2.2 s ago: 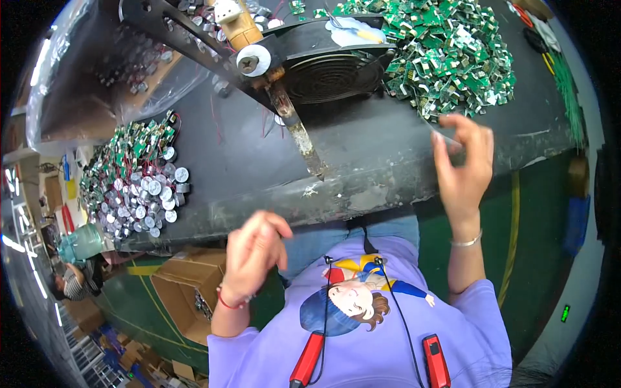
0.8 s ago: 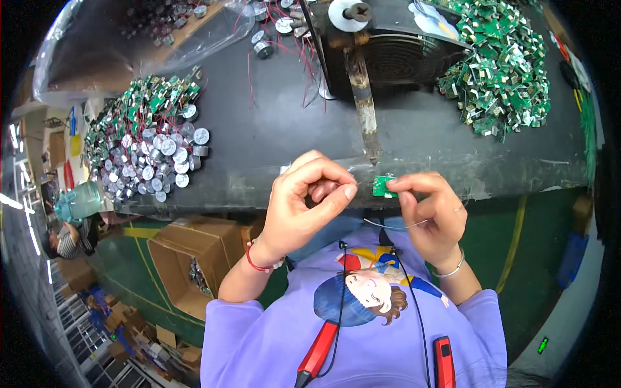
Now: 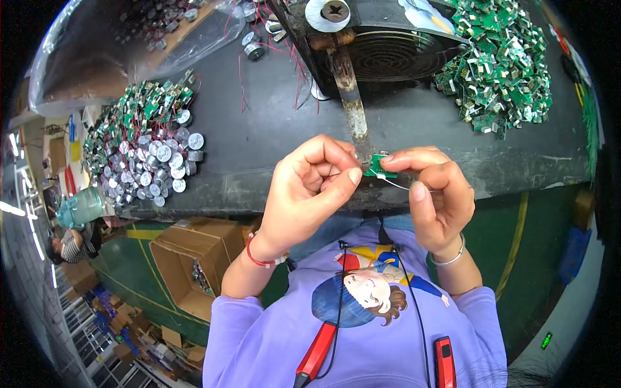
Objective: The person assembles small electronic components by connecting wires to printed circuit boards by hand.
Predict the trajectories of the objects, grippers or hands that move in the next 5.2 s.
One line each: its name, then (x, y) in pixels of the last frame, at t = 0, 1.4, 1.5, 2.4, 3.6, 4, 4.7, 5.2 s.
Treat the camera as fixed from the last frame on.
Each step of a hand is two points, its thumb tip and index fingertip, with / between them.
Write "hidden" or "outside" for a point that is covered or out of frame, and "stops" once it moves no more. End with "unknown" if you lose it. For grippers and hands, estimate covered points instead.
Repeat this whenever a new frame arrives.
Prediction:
thin silver solder wire: (400, 186) (405, 192) (419, 177) (382, 232) (448, 169) (425, 199) (387, 185) (380, 187)
small green circuit board: (380, 166) (371, 177) (319, 161) hidden hidden hidden hidden hidden
small green circuit board: hidden hidden hidden hidden (441, 153) (431, 181) (380, 171) (374, 173)
silver disc motor with wires: hidden hidden hidden (330, 232) (273, 172) (281, 178) hidden hidden
left hand: (356, 176)/(350, 170) (342, 180)/(336, 179) (287, 161)/(281, 161) (339, 243)/(347, 227) (332, 191)/(328, 192) (344, 200)/(338, 201) (360, 176)/(355, 173) (356, 180)/(352, 175)
right hand: (409, 180)/(418, 189) (414, 190)/(415, 189) (433, 188)/(428, 183) (374, 220)/(397, 223) (441, 158)/(451, 160) (420, 183)/(439, 196) (394, 191)/(405, 197) (388, 193)/(399, 198)

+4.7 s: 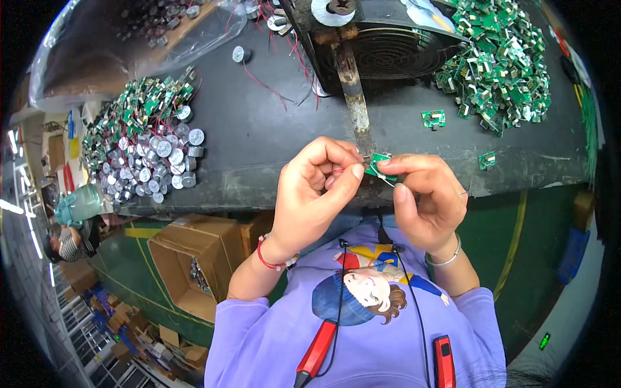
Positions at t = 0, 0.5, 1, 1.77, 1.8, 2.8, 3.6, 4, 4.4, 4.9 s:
thin silver solder wire: (387, 181) (381, 183) (379, 182) (384, 221) (387, 214) (479, 156) (399, 196) (380, 201) (393, 176) (381, 170)
small green circuit board: (487, 160) (487, 160) (487, 160) (487, 160) (487, 160) (489, 150) (401, 175) (379, 172) (380, 159) (379, 159)
silver disc motor with wires: (240, 54) (240, 54) (240, 54) (246, 77) (252, 83) hidden (280, 170) hidden hidden hidden
left hand: (361, 172)/(355, 169) (357, 176)/(353, 171) (356, 179)/(353, 176) (247, 86)/(248, 68) (257, 94)/(254, 78) (274, 164)/(272, 166) (346, 182)/(344, 181) (359, 180)/(356, 178) (357, 167)/(349, 164) (356, 166)/(349, 164)
right hand: (394, 187)/(405, 193) (388, 189)/(399, 194) (385, 187)/(397, 192) (401, 218)/(401, 218) (401, 214)/(400, 213) (484, 156)/(492, 158) (408, 181)/(423, 191) (396, 199)/(408, 202) (402, 177)/(410, 183) (388, 174)/(398, 179)

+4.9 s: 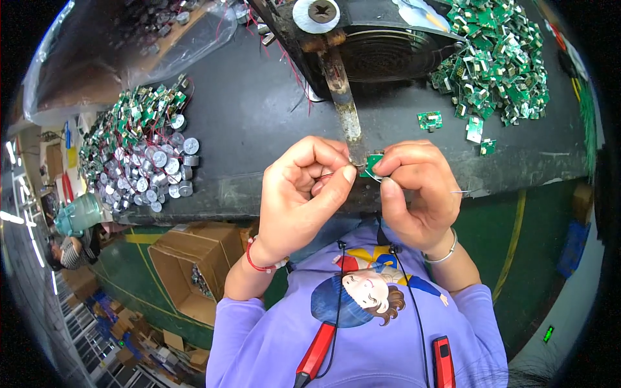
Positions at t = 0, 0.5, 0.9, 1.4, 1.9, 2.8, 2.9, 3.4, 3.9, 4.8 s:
thin silver solder wire: (376, 177) (377, 190) (394, 205) (387, 220) (372, 245) (432, 148) (420, 173) (397, 196) (398, 212) (383, 186)
small green circuit board: (375, 166) (372, 172) (363, 187) hidden hidden hidden hidden hidden hidden hidden
small green circuit board: (429, 120) (429, 120) (429, 120) (429, 120) (429, 120) (428, 141) (418, 167) (393, 186) (389, 185) (374, 173)
silver disc motor with wires: hidden hidden hidden hidden (343, 239) (268, 175) (266, 177) (282, 176) (291, 185) hidden
left hand: (351, 174)/(344, 172) (352, 181)/(347, 180) (333, 191)/(328, 191) (260, 50)/(268, 22) (342, 242)/(350, 220) (311, 186)/(309, 185) (320, 188)/(317, 187) (335, 194)/(332, 191) (342, 193)/(344, 185) (350, 181)/(345, 177)
right hand: (383, 181)/(394, 186) (385, 188)/(397, 194) (401, 203)/(407, 200) (400, 222)/(406, 221) (382, 234)/(394, 230) (430, 150)/(437, 143) (420, 172)/(428, 168) (402, 193)/(419, 199) (395, 199)/(412, 209) (392, 188)/(402, 195)

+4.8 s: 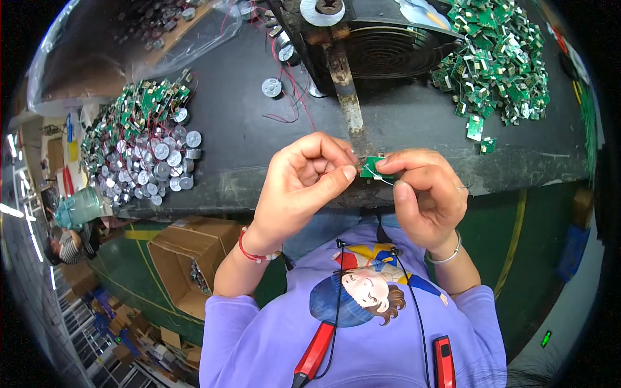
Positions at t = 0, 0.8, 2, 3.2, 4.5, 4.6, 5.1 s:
thin silver solder wire: (383, 179) (376, 177) (387, 237) (413, 180) (380, 176) (375, 174) (373, 189)
small green circuit board: (488, 145) (488, 145) (488, 145) (414, 147) (376, 160) (374, 162) (369, 170)
silver disc motor with wires: (272, 87) (272, 87) (315, 132) (275, 159) hidden hidden hidden
left hand: (351, 174)/(345, 170) (351, 171)/(345, 166) (320, 142)/(309, 125) (329, 173)/(326, 171) (353, 171)/(346, 165) (352, 172)/(345, 164) (351, 179)/(346, 174)
right hand: (392, 182)/(402, 189) (384, 181)/(393, 187) (385, 229)/(402, 225) (418, 171)/(428, 182) (387, 179)/(398, 184) (385, 180)/(396, 186) (384, 189)/(396, 196)

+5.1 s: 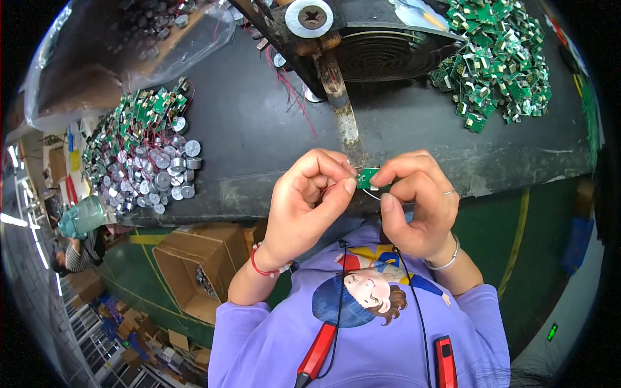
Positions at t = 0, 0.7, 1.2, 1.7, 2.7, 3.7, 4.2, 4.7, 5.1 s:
thin silver solder wire: (373, 196) (370, 190) (389, 198) (403, 204) hidden hidden (434, 176) (385, 213) (380, 188)
small green circuit board: (475, 122) (475, 122) (475, 122) (475, 122) (475, 122) (458, 152) (434, 162) (375, 184) (376, 173)
silver disc motor with wires: hidden hidden hidden (306, 132) (324, 251) (271, 174) (283, 182) hidden hidden
left hand: (351, 186)/(345, 182) (349, 184)/(342, 180) (168, 136)/(162, 131) (310, 143)/(303, 121) (329, 258)/(341, 246) (329, 187)/(327, 186) (338, 190)/(341, 182) (347, 192)/(344, 191) (352, 183)/(345, 176)
right hand: (385, 195)/(396, 202) (381, 191)/(393, 199) (432, 193)/(426, 197) (416, 211)/(416, 212) (381, 236)/(409, 237) (458, 153)/(469, 165) (431, 171)/(442, 184) (387, 197)/(403, 210) (388, 192)/(402, 198)

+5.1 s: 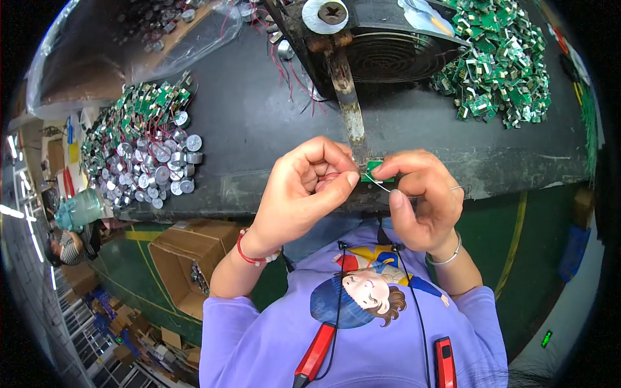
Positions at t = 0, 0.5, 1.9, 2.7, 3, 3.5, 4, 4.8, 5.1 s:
thin silver solder wire: (381, 186) (373, 184) (374, 222) (482, 125) (435, 165) (401, 208) (381, 193) (372, 186) (374, 199)
small green circuit board: hidden hidden hidden hidden (446, 144) (395, 180) (375, 177) (376, 170) (371, 173)
silver disc motor with wires: hidden hidden (347, 224) hidden hidden (273, 176) hidden hidden hidden
left hand: (354, 181)/(347, 173) (354, 179)/(347, 171) (346, 233)/(339, 220) (298, 226)/(295, 226) (275, 156)/(272, 156) (336, 194)/(332, 192) (355, 185)/(350, 181) (348, 179)/(344, 174) (349, 182)/(344, 177)
right hand: (389, 191)/(403, 197) (379, 189)/(389, 194) (365, 233)/(385, 223) (480, 122)/(491, 123) (441, 157)/(455, 167) (392, 190)/(413, 200) (392, 199)/(403, 204) (382, 193)/(392, 196) (385, 200)/(398, 204)

